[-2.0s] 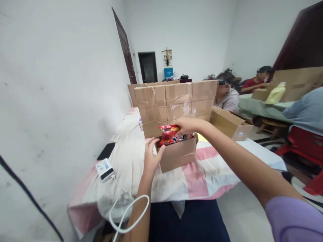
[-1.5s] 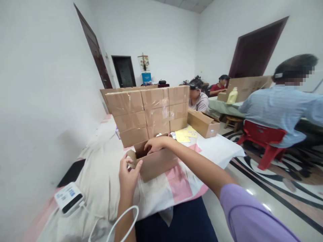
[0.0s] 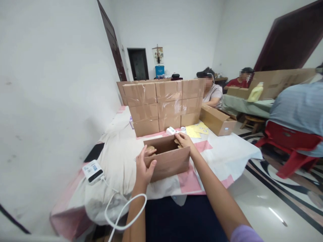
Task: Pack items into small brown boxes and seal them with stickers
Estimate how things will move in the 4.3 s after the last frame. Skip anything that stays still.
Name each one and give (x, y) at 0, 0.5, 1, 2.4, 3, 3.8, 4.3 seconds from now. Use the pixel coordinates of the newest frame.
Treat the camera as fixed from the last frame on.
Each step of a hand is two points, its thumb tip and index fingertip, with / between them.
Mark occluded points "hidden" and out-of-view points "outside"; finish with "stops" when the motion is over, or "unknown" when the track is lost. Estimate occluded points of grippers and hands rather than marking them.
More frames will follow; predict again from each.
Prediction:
small brown cardboard box: (167, 159) (166, 160) (157, 156) (156, 150) (157, 150) (157, 150) (153, 149)
left hand: (154, 159)/(146, 146) (147, 155)/(145, 145) (163, 160)/(161, 149) (159, 155)/(161, 145) (160, 157)/(161, 145) (160, 156)/(161, 144) (151, 159)/(152, 143)
right hand: (174, 133)/(178, 138) (183, 144)/(179, 148) (173, 137)/(170, 139) (174, 130)/(174, 131) (178, 131)/(179, 132) (179, 129)/(178, 134) (172, 143)/(169, 141)

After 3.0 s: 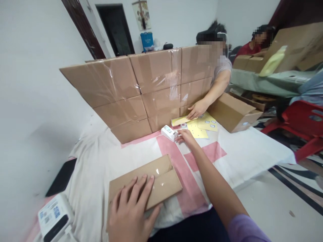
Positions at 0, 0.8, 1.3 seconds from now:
small brown cardboard box: (145, 188) (145, 189) (138, 189)
left hand: (152, 198)/(152, 178) (152, 198)/(152, 177) (137, 207)/(133, 185)
right hand: (177, 131)/(178, 133) (178, 129)/(178, 136) (171, 153)/(165, 150)

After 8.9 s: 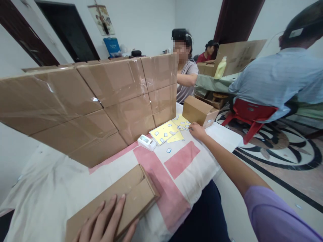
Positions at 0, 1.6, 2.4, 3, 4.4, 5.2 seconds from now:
small brown cardboard box: hidden (113, 208) (113, 210) (115, 211) (116, 209) (111, 219)
right hand: (190, 129)/(189, 130) (189, 127)/(192, 127) (150, 142)/(152, 146) (152, 143)/(153, 147) (152, 145)/(155, 148) (128, 202)/(128, 197)

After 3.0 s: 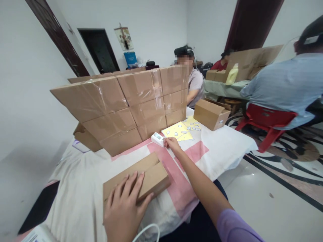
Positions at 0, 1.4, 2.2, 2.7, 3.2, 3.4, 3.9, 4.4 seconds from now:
small brown cardboard box: (137, 183) (137, 182) (135, 187) (130, 195) (130, 195) (135, 199) (135, 189) (134, 185)
small clear sticker: hidden hidden (152, 167) (152, 191) (145, 207) (125, 221) (132, 175) (133, 176)
left hand: (145, 189)/(142, 172) (145, 188)/(143, 171) (144, 190)/(140, 173) (124, 206)/(126, 208) (136, 207)/(141, 209) (113, 211)/(121, 209) (131, 177)/(132, 182) (133, 176)/(133, 163)
right hand: (164, 139)/(165, 143) (164, 141)/(166, 144) (152, 167)/(150, 167) (150, 196)/(151, 202) (148, 205)/(148, 206) (153, 179)/(150, 169) (146, 177)/(139, 172) (146, 177)/(139, 172)

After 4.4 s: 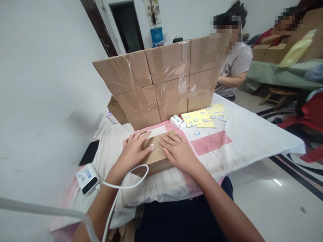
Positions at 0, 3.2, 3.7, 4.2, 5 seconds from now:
small brown cardboard box: (117, 110) hidden (146, 143) (167, 172) (157, 162)
purple tissue pack: (112, 118) hidden hidden (130, 143) (162, 146)

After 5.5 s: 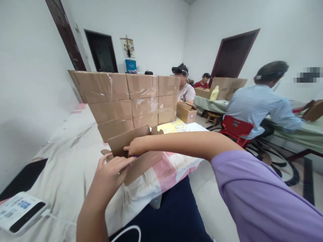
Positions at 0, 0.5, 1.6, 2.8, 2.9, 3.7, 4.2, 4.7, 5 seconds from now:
left hand: (130, 164)/(135, 160) (129, 166)/(133, 161) (123, 154)/(114, 142) (140, 160)/(139, 147) stops

